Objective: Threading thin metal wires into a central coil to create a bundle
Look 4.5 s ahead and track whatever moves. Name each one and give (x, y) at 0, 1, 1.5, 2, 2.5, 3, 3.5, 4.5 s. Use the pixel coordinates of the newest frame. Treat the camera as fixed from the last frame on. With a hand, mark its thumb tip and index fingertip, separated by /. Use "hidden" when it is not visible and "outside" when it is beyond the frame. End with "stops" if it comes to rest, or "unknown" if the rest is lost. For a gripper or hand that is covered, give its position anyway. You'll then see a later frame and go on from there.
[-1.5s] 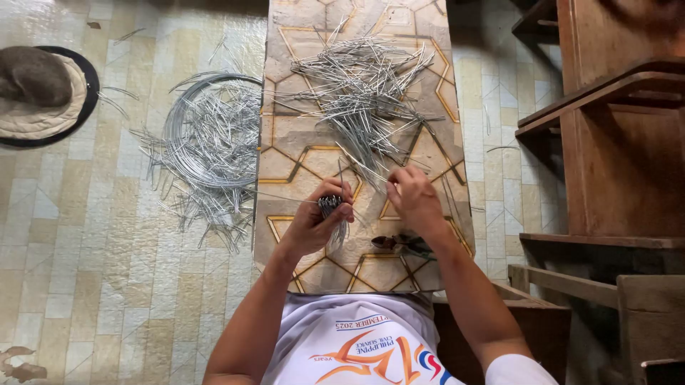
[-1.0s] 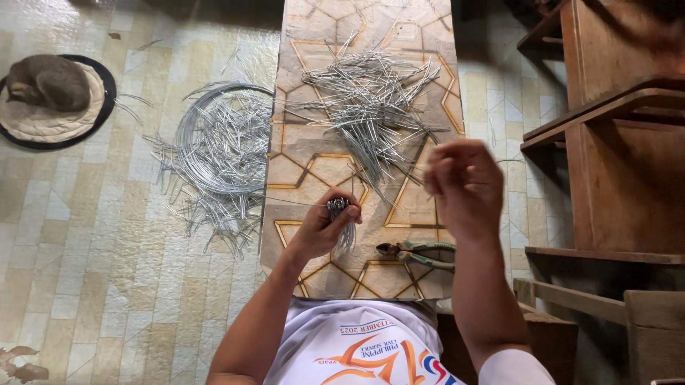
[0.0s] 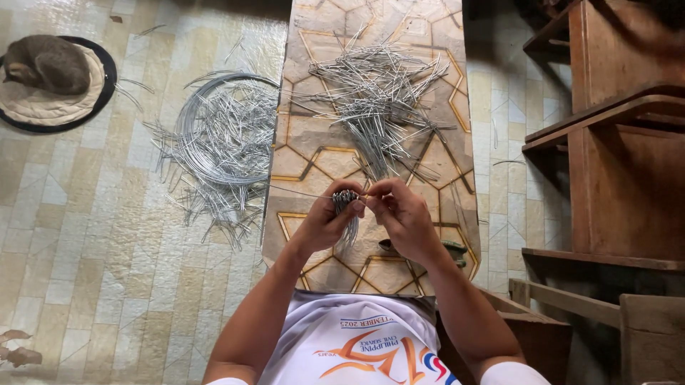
bundle of wires threaded on a central wire: (345, 200) (364, 204) (367, 206) (362, 208) (344, 204) (347, 203) (353, 206) (347, 199)
short metal wire: (362, 198) (376, 194) (382, 195) hidden hidden hidden hidden hidden
short metal wire: hidden hidden hidden hidden (365, 162) (385, 147) (396, 124) (367, 202)
left hand: (358, 205)/(361, 195) (383, 218)/(385, 186) (385, 224)/(386, 199) (379, 221)/(379, 211) (364, 213)/(362, 205) (368, 212)/(365, 204) (371, 213)/(370, 206) (363, 207)/(364, 195)
right hand: (372, 204)/(369, 193) (381, 190)/(379, 192) (388, 192)/(386, 193) (385, 183)/(383, 182) (370, 176)/(370, 170) (381, 149)/(379, 145) (395, 128)/(399, 116) (374, 206)/(374, 198)

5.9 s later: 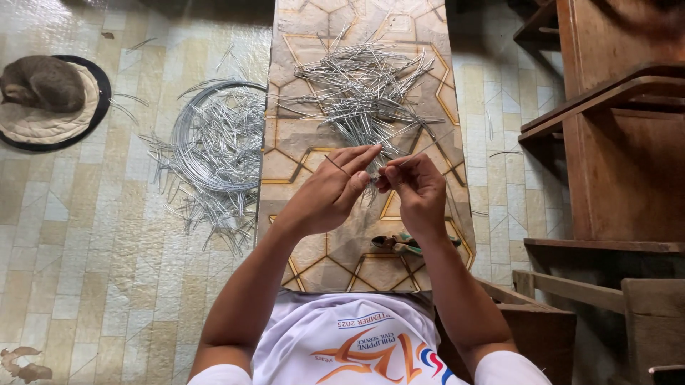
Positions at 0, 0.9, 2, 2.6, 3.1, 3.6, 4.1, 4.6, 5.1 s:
bundle of wires threaded on a central wire: (371, 179) (355, 190) (317, 191) (312, 183) (320, 185) (313, 184) stops
short metal wire: hidden hidden (373, 144) (384, 132) (396, 130) (341, 188) hidden hidden hidden
short metal wire: hidden hidden hidden hidden hidden hidden (430, 130) (428, 127) (467, 105)
left hand: (363, 175)/(380, 149) (371, 197)/(374, 183) (343, 181)/(335, 191) (336, 173)/(331, 185) (343, 176)/(338, 188) (349, 185)/(332, 174) (333, 175)/(326, 183) stops
right hand: (391, 168)/(391, 165) (376, 176)/(378, 172) (368, 131)/(378, 128) (376, 136)/(384, 134) (396, 140)/(402, 133) (345, 203)/(343, 190) (434, 145)/(437, 137) (433, 138)/(436, 134) (480, 102)/(484, 109)

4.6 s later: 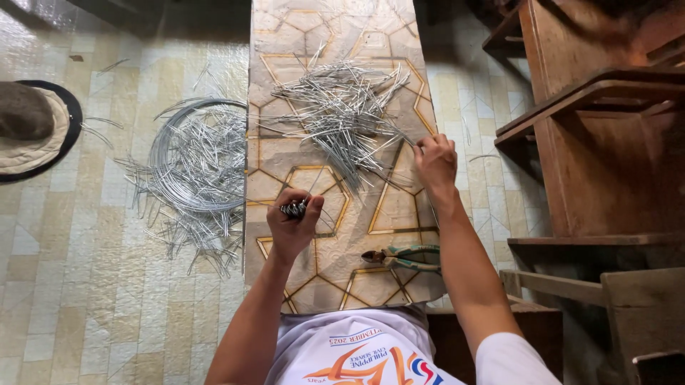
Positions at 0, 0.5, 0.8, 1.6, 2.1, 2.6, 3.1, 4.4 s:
bundle of wires threaded on a central wire: (294, 209) (298, 209) (300, 210) (299, 211) (300, 211) (296, 212) (300, 211) (315, 218)
short metal wire: (409, 140) (445, 122) (390, 144) (334, 204) (341, 197) (342, 172) (324, 206) (335, 204)
left hand: (320, 195)/(314, 201) (323, 197)/(316, 202) (325, 197)/(318, 204) (324, 198)/(317, 203) (323, 199)/(317, 204) (321, 198)/(316, 204) (330, 205)/(318, 203) (336, 219)/(337, 214)
right hand: (414, 150)/(417, 146) (457, 119)/(461, 125) (396, 130)/(397, 128) (371, 165)/(337, 188) (351, 189)/(346, 195) (349, 178)/(338, 160) (333, 217)/(328, 190) (339, 194)/(333, 199)

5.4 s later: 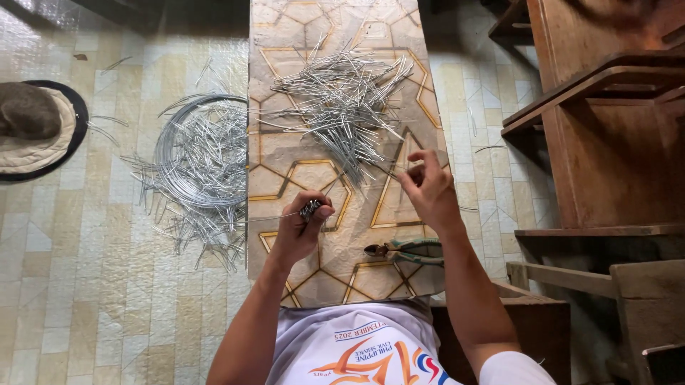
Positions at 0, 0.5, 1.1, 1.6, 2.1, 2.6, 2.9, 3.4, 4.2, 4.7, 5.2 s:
bundle of wires threaded on a central wire: (310, 209) (312, 211) (311, 210) (307, 212) (303, 211) (305, 210) (304, 211) (306, 211) (294, 212) stops
short metal wire: (398, 173) (383, 153) (341, 207) (341, 207) (339, 205) (341, 207) (342, 208) (342, 209) hidden hidden hidden
short metal wire: hidden hidden hidden hidden (361, 157) (389, 151) (394, 142) (370, 149) (326, 211) hidden hidden
left hand: (328, 205)/(327, 205) (330, 207)/(330, 206) (327, 209)/(333, 198) (325, 211)/(329, 209) (324, 206)/(322, 207) (325, 206)/(324, 207) (325, 207)/(324, 207) (326, 208)/(325, 208) (318, 208)/(309, 191) (319, 207)/(317, 208) (321, 206)/(319, 208)
right hand: (401, 176)/(409, 160) (391, 162)/(391, 155) (348, 214)/(347, 206) (345, 165)/(347, 156) (360, 162)/(364, 162) (391, 141)/(396, 137) (401, 132)/(399, 115) (368, 156)/(369, 136) (370, 203)/(369, 192) (461, 176)/(462, 168) (458, 181)/(464, 180)

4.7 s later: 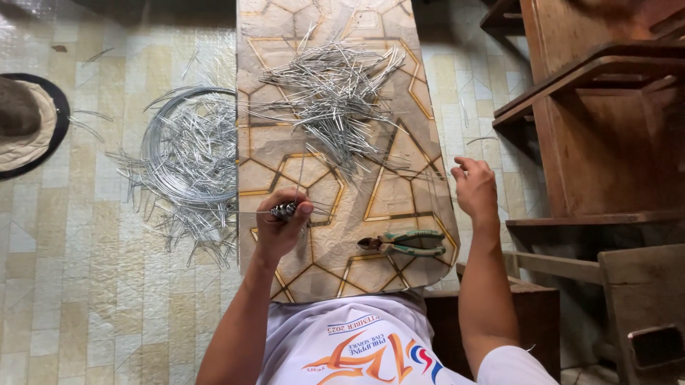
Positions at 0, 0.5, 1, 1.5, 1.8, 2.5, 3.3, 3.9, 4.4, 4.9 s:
bundle of wires threaded on a central wire: (284, 211) (286, 209) (289, 210) (290, 213) (291, 212) (299, 211) (313, 219) (321, 222) (308, 220) (295, 220)
short metal wire: (431, 173) (434, 169) (400, 160) (333, 144) (319, 181) (309, 193) (327, 201) (344, 202) (326, 197) hidden
left hand: (311, 202)/(309, 203) (313, 201)/(311, 203) (314, 201)/(312, 203) (317, 205)/(316, 206) (316, 206)/(316, 207) (307, 202)/(321, 196) (335, 224)/(335, 213) (342, 222)/(344, 215) (333, 216)/(334, 212) (317, 212)/(322, 212)
right hand: (453, 168)/(454, 160) (451, 173)/(456, 172) (408, 143)/(419, 145) (329, 146)/(343, 130) (317, 187)/(324, 166) (309, 193)/(306, 193) (329, 196)/(326, 199) (347, 197)/(344, 192) (326, 195)/(323, 199) (329, 160)/(328, 153)

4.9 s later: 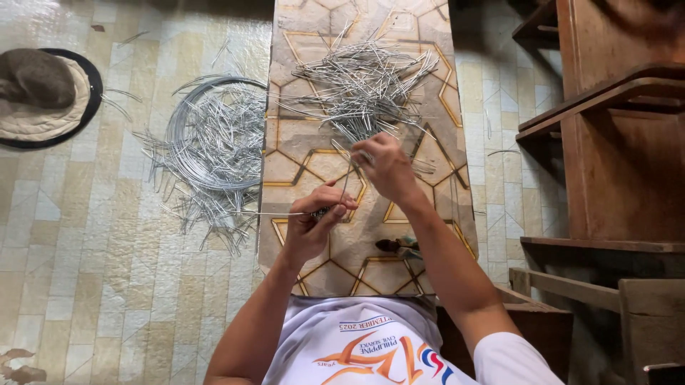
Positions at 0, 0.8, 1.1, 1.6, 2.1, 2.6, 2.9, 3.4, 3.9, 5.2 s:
bundle of wires threaded on a central wire: (321, 214) (318, 209) (316, 207) (310, 204) (317, 205) (330, 202) (335, 196) (328, 190) (318, 193) (312, 194)
short metal wire: (349, 153) (386, 167) (369, 198) (369, 167) (345, 187) (356, 187) (362, 185) hidden hidden hidden
short metal wire: hidden hidden hidden hidden hidden hidden hidden hidden (376, 142) (388, 129)
left hand: (344, 208)/(349, 209) (344, 202)/(349, 203) (339, 201)/(343, 202) (334, 201)/(332, 190) (338, 202)/(338, 190) (350, 203)/(349, 194) (351, 194)/(351, 191) (342, 185)/(343, 187) (335, 188)/(335, 190) (329, 189)/(331, 190)
right hand: (355, 158)/(355, 151) (400, 166)/(391, 159) (377, 200)/(368, 204) (375, 169)/(373, 168) (347, 190)/(340, 187) (359, 188)/(353, 196) (363, 185)/(360, 181) (373, 165)/(370, 153) (370, 146)/(378, 135) (400, 109)/(395, 109)

